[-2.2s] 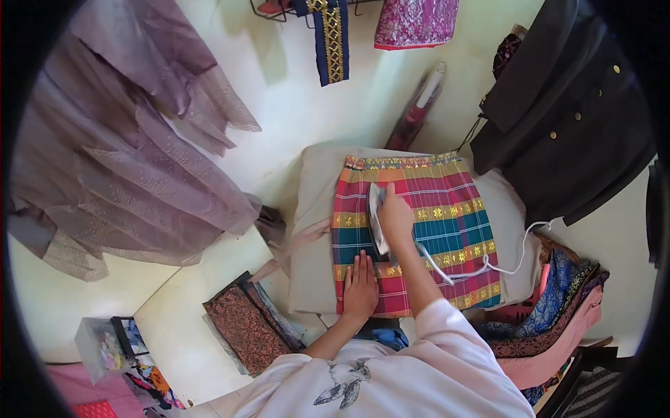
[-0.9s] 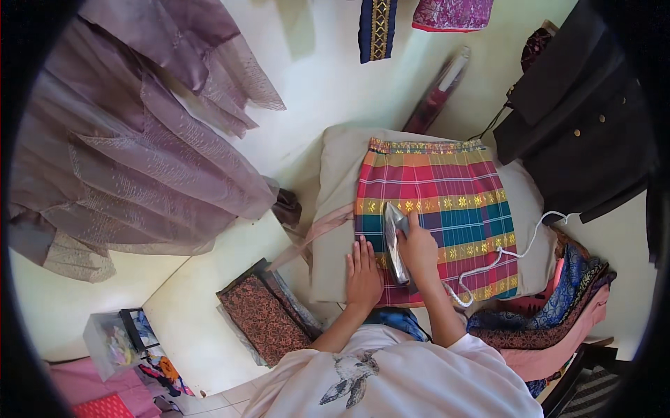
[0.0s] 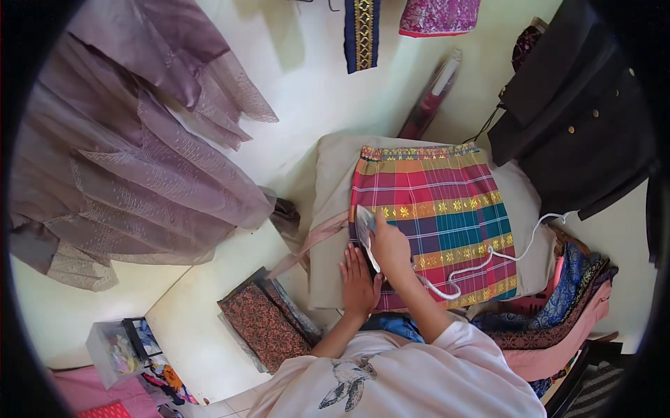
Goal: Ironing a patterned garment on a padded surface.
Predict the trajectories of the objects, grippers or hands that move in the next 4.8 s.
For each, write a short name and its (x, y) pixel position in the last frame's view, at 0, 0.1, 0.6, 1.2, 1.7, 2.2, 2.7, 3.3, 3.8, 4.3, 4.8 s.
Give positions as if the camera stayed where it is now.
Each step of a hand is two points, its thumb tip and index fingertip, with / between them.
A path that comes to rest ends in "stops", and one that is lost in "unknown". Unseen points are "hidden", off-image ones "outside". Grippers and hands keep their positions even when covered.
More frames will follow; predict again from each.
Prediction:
silver and blue clothes iron: (371, 238) (364, 227) (396, 243) (401, 194) (455, 249) (453, 216) (464, 202) (488, 238) (483, 209) (490, 217) (490, 247)
left hand: (380, 273)/(357, 250) (380, 272)/(357, 248) (376, 270)/(357, 246) (374, 274)/(368, 248) (414, 249)/(397, 229) (439, 254)/(431, 233) (438, 256)/(431, 235) (448, 255)/(444, 233) (464, 259)/(460, 235) (464, 262)/(461, 240) (461, 271)/(457, 247)
right hand: (370, 234)/(380, 220) (364, 213)/(374, 200) (400, 231)/(406, 220) (405, 177)/(408, 169) (454, 242)/(461, 227) (451, 204)/(454, 193) (462, 188)/(466, 176) (488, 232)/(493, 220) (482, 197)/(488, 185) (494, 207)/(497, 196) (490, 240)/(497, 229)

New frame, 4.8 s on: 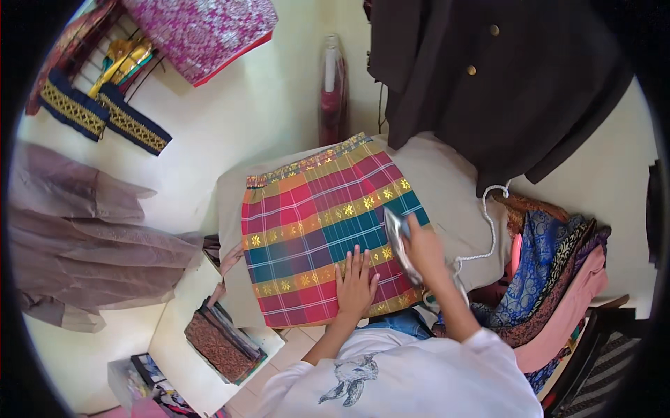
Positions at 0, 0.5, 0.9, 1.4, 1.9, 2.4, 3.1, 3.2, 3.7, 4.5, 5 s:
silver and blue clothes iron: (404, 246) (381, 198) (370, 281) (350, 207) (318, 262) (306, 267) (294, 244) (292, 269) (262, 223) (264, 235) (302, 274)
left hand: (378, 276)/(367, 252) (374, 272)/(358, 247) (338, 280)/(319, 257) unknown
right hand: (404, 237)/(411, 223) (379, 182)/(388, 173) (370, 271)/(379, 254) (346, 185)/(356, 171) (317, 249)/(326, 236) (304, 255)/(312, 239) (288, 221)/(296, 209) (287, 253)/(297, 239) (256, 206)/(264, 192) (257, 226)/(259, 220) (299, 270)/(304, 261)

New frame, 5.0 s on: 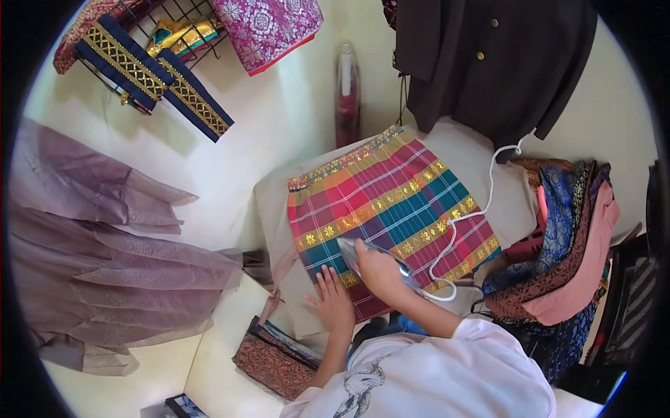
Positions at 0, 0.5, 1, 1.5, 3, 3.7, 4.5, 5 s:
silver and blue clothes iron: (366, 263) (381, 221) (403, 189) (455, 226) (447, 211) (399, 185) (366, 210) (374, 290)
left hand: (344, 290)/(329, 272) (386, 265)/(367, 249) (406, 254)/(392, 234) (408, 246)/(391, 228) (425, 240)/(416, 221) unknown
right hand: (362, 260)/(367, 250) (371, 209)/(373, 203) (395, 176)/(397, 166) (452, 225)/(457, 211) (442, 203)/(447, 187) (389, 170)/(397, 156) (356, 181)/(360, 159) (375, 278)/(375, 261)

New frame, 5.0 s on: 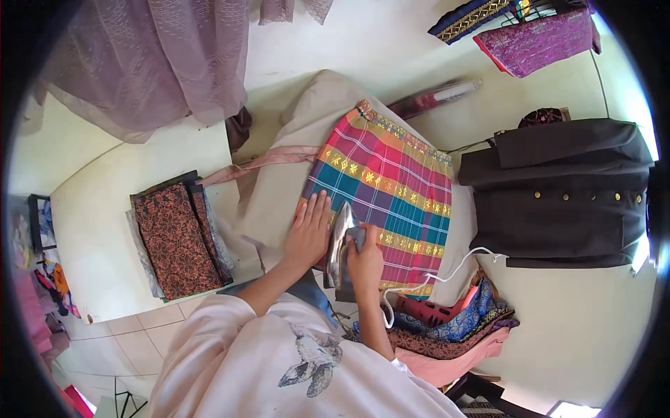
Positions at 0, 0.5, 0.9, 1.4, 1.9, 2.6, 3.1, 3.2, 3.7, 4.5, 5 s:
silver and blue clothes iron: (344, 247) (368, 171) (336, 219) (340, 180) (335, 185) (358, 240) (374, 193) (377, 225) (406, 205) (431, 222) (428, 249)
left hand: (328, 226)/(326, 199) (329, 227)/(329, 200) (328, 229)/(319, 196) (334, 234)/(317, 195) (333, 230)/(319, 193) (327, 225)/(318, 193) (335, 226)/(337, 200) (349, 230)/(348, 206) (376, 235)/(376, 212) (383, 236)/(389, 215) unknown
right hand: (355, 238)/(367, 226) (382, 145)/(397, 138) (341, 204)/(356, 195) (351, 157)/(366, 147) (344, 165)/(358, 157) (366, 228)/(378, 218) (378, 173)/(391, 163) (382, 213)/(392, 197) (412, 190)/(422, 183) (439, 212)/(447, 206) (433, 241)/(441, 235)

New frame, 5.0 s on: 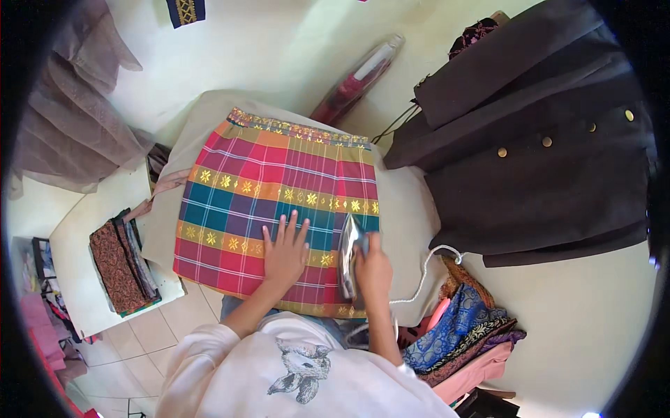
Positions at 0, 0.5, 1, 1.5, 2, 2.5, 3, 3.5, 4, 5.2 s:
silver and blue clothes iron: (353, 260) (371, 200) (342, 278) (344, 189) (292, 278) (308, 203) (253, 229) (237, 229) (253, 177) (235, 258)
right hand: (358, 250)/(370, 241) (382, 182)/(393, 177) (348, 268)/(359, 258) (348, 169)/(361, 159) (295, 266)/(312, 257) (313, 179)/(333, 171) (258, 215)/(272, 205) (239, 214)/(254, 204) (259, 151)/(273, 143) (237, 251)/(245, 236)

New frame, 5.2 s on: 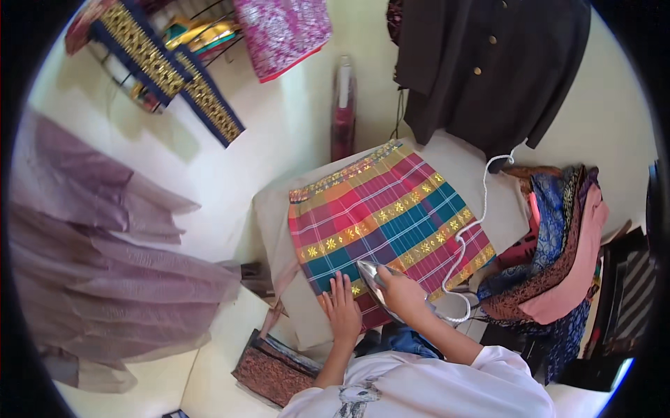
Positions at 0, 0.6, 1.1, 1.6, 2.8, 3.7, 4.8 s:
silver and blue clothes iron: (381, 288) (388, 222) (426, 192) (463, 236) (438, 211) (402, 228) (354, 221)
left hand: (352, 300)/(346, 277) (367, 285)/(365, 264) (397, 269)/(397, 249) (418, 257)/(402, 235) (422, 253)/(410, 233) (393, 286)/(378, 265) (374, 298)/(361, 278)
right hand: (378, 283)/(376, 267) (376, 212)/(373, 203) (418, 178)/(416, 168) (453, 234)/(451, 218) (433, 202)/(434, 191) (398, 210)/(402, 198) (344, 203)/(349, 187)

